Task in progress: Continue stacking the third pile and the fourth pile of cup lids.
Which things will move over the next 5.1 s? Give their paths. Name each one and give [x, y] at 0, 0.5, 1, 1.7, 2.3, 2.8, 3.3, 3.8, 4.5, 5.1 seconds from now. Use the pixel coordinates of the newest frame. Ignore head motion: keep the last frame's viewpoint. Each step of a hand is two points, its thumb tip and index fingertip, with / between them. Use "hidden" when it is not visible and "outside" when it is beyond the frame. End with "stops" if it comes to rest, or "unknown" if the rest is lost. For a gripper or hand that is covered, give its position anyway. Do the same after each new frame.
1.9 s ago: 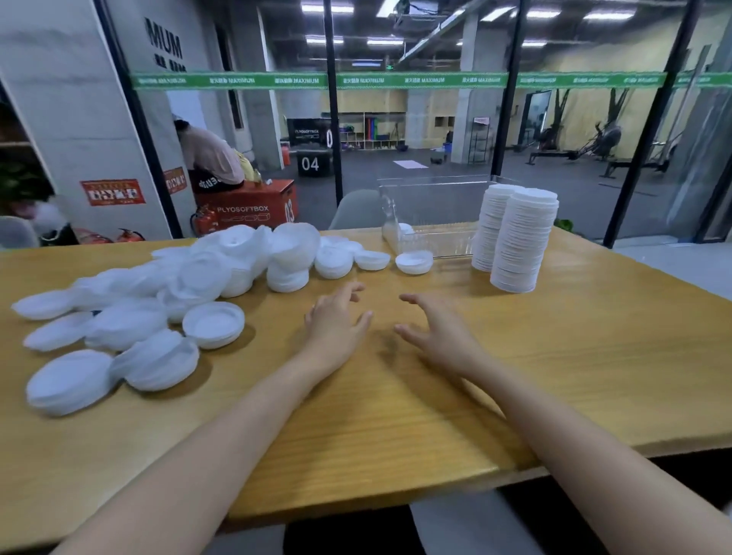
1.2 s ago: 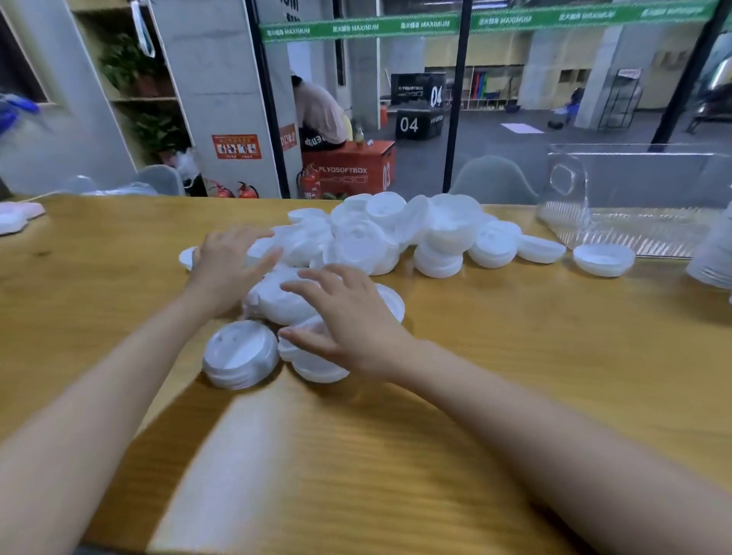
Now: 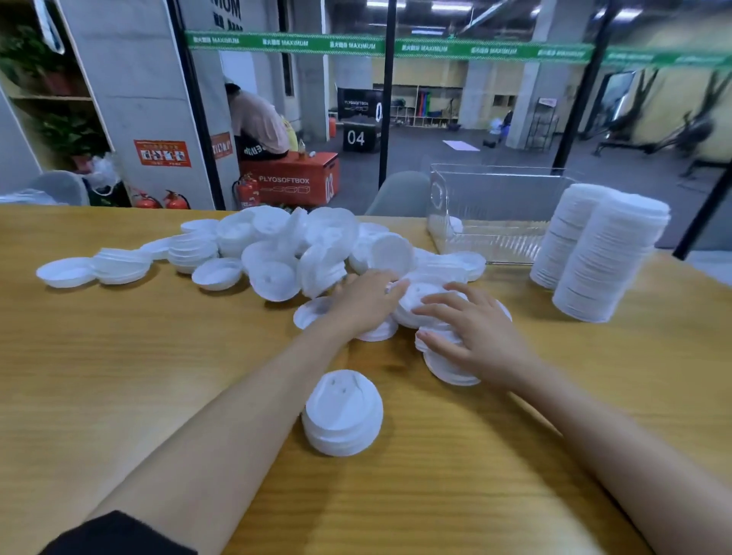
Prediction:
white cup lid stack (growing pile): [342, 412] [346, 410] [363, 367] [358, 370] [356, 374] [356, 374] [355, 382] [351, 384] [323, 383] [329, 392]
small bunch of white cup lids: [376, 328] [370, 316] [370, 316] [370, 316] [370, 316] [370, 316] [370, 316] [370, 316] [370, 316] [329, 350]
short stack of white cup lids: [453, 365] [472, 362] stops
single white cup lid: [316, 314] [325, 325] stops
left hand: [405, 280]/[397, 289] [325, 309]/[334, 307] [328, 363]/[331, 325] [333, 413]/[343, 337] [339, 389]/[337, 319] [333, 397]/[333, 325] [335, 420]/[342, 330] [342, 423]/[349, 344] [311, 410]/[323, 360] [303, 424]/[319, 338]
right hand: [420, 333]/[412, 313] [347, 425]/[333, 369] [348, 395]/[340, 343] [364, 383]/[355, 342] [356, 397]/[348, 348] [362, 397]/[349, 352] [358, 410]/[346, 365] [352, 414]/[341, 367] [362, 324]/[374, 297] [343, 383]/[336, 342]

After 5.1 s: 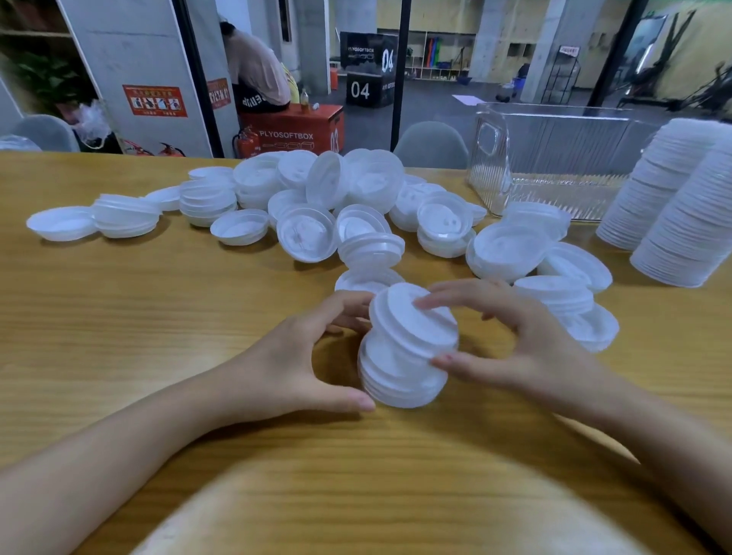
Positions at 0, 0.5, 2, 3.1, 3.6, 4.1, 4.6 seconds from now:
white cup lid stack (growing pile): [400, 368] [403, 360] [460, 356] [468, 369] [469, 367] stops
small bunch of white cup lids: [414, 319] [407, 344] hidden hidden hidden hidden hidden
few nested white cup lids: [554, 291] [554, 291] [556, 300] [475, 353] hidden hidden hidden
few nested white cup lids: hidden hidden [575, 318] [575, 318] [548, 311] [549, 295] [485, 351]
left hand: [371, 407]/[382, 304] [379, 394]/[382, 298] [450, 388]/[442, 329] [452, 404]/[447, 305] [448, 397]/[450, 320] [451, 399]/[448, 310] [448, 403]/[441, 294]
right hand: [433, 361]/[415, 308] [421, 392]/[399, 322] [550, 318]/[555, 294] [495, 397]/[476, 340] [532, 322]/[538, 281] [539, 315]/[547, 288] [491, 394]/[475, 320]

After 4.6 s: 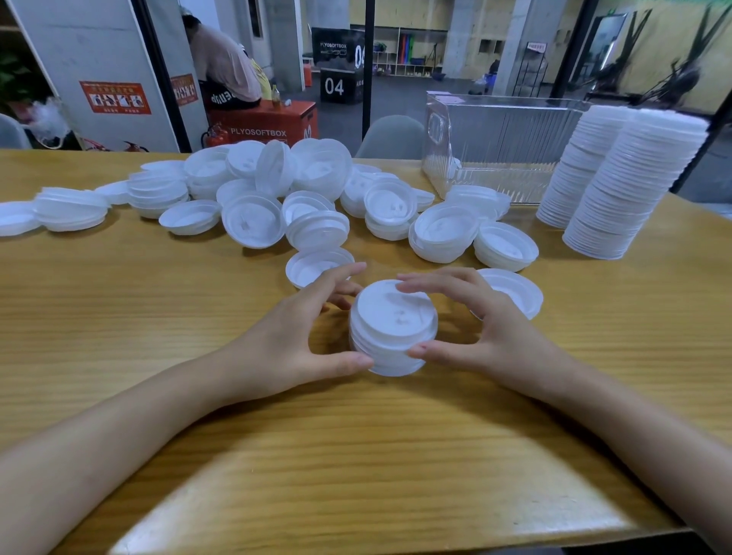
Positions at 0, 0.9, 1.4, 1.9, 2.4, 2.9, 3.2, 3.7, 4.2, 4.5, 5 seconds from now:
short stack of white cup lids: [512, 294] [512, 294] [494, 291] [464, 288] [451, 295] [427, 285] [403, 293] [394, 292] [446, 241] [446, 243] [424, 266]
left hand: [371, 364]/[369, 267] [369, 359]/[375, 279] [368, 361]/[389, 318] [367, 360]/[389, 317] [366, 364]/[390, 322] [366, 363]/[390, 321] [367, 339]/[362, 260] [381, 351]/[367, 253] [382, 343]/[383, 273] [384, 350]/[391, 281] [383, 357]/[380, 265]
right hand: [408, 354]/[396, 288] [425, 344]/[422, 276] [463, 304]/[484, 252] [450, 314]/[484, 262] [447, 312]/[445, 284] [442, 309]/[427, 267] [424, 329]/[403, 277] [417, 318]/[393, 274] [460, 266]/[444, 237] [462, 268]/[446, 238] [443, 298]/[427, 252]

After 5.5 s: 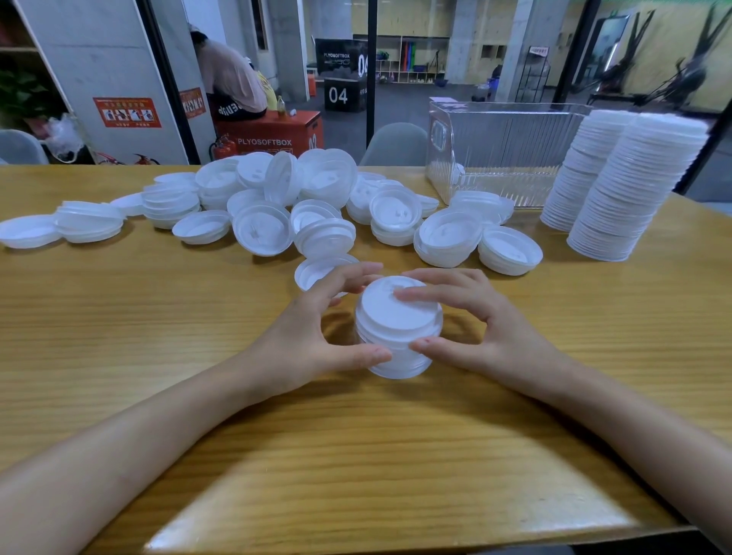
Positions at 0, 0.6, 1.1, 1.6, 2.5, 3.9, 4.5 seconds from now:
white cup lid stack (growing pile): [398, 327] [396, 327] [377, 282] stops
nested bunch of white cup lids: [447, 237] [447, 237] [447, 237] [447, 237] [438, 227] [383, 256] hidden
white cup lid: hidden hidden hidden hidden hidden [431, 267] [425, 253]
left hand: [389, 357]/[385, 270] [374, 325]/[378, 272] [348, 270]/[358, 243] [348, 277]/[362, 261] [350, 278]/[363, 264] [326, 276]/[337, 238] [340, 292]/[358, 268]
right hand: [414, 345]/[394, 295] [399, 384]/[394, 266] [376, 323]/[377, 235] [385, 335]/[383, 235] [457, 224]/[460, 191] [391, 286]/[379, 248] [412, 269]/[404, 231]

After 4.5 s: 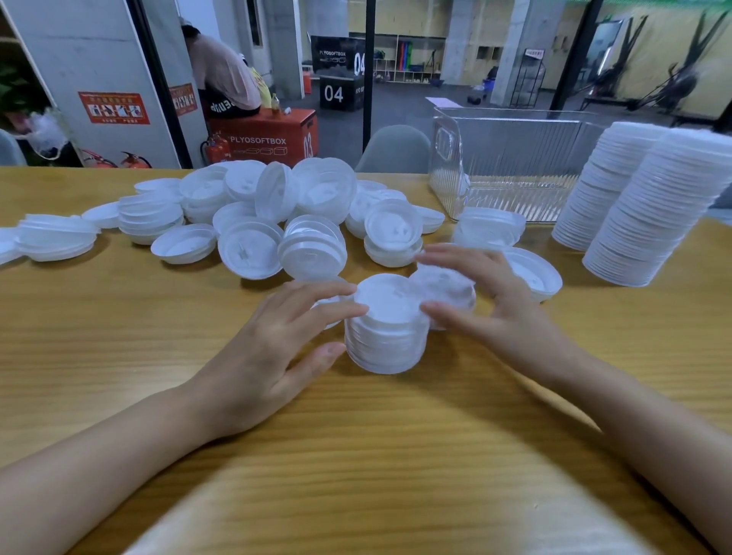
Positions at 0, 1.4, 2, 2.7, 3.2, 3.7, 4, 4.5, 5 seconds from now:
white cup lid: [441, 291] [391, 295] hidden hidden hidden hidden hidden hidden hidden
white cup lid: hidden [448, 310] [453, 302] [457, 240] [391, 289] hidden hidden hidden hidden
few nested white cup lids: [450, 259] [450, 259] [450, 259] [450, 259] [450, 259] [450, 259] [449, 269] [446, 298] [446, 296]
left hand: [341, 336]/[362, 304] [342, 334]/[360, 297] [342, 338]/[363, 302] [343, 338]/[358, 289] [344, 336]/[359, 283] [346, 338]/[365, 296] stops
right hand: [426, 309]/[415, 262] [398, 322]/[387, 281] [451, 329]/[436, 276] [468, 262]/[452, 236] [398, 327]/[386, 276] [447, 284]/[446, 251] [454, 299]/[456, 294] [479, 282]/[473, 269] [440, 321]/[437, 281]

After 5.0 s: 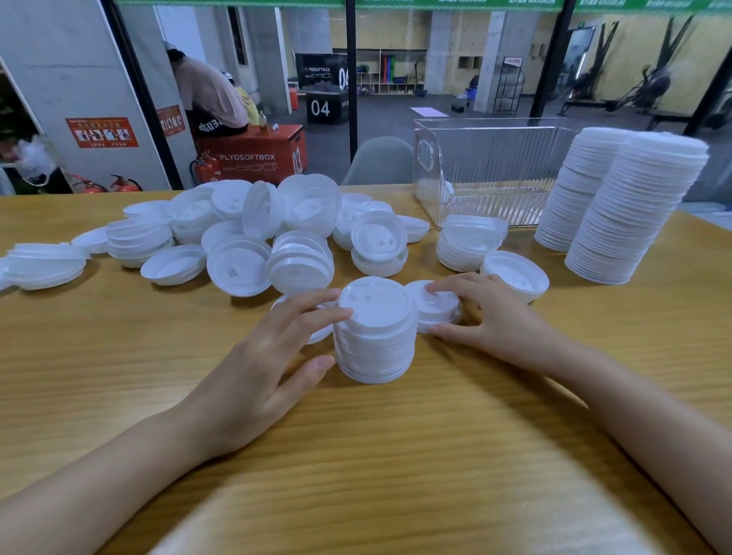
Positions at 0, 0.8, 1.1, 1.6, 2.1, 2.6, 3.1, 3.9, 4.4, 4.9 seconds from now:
few nested white cup lids: [432, 303] [422, 261] [377, 293] [376, 301] hidden hidden hidden hidden hidden hidden
white cup lid: hidden [431, 316] [431, 316] [431, 316] [433, 315] [423, 257] [376, 293] hidden hidden hidden
shallow stack of white cup lids: [515, 276] [515, 276] [515, 276] [515, 276] [515, 276] [515, 276] [515, 276] [508, 279] [488, 276] [453, 309]
left hand: [332, 352]/[351, 310] [332, 351]/[345, 296] [330, 347]/[337, 287] [332, 350]/[347, 303] [332, 351]/[347, 300] [333, 352]/[345, 297] [336, 353]/[343, 291] [336, 357]/[353, 300] stops
right hand: [427, 328]/[423, 289] [433, 289]/[425, 249] [390, 333]/[375, 287] [393, 339]/[377, 289] [426, 339]/[412, 296] [429, 286]/[425, 250] [384, 336]/[369, 293] [473, 287]/[474, 255] [494, 275]/[487, 247] [463, 304]/[461, 268]

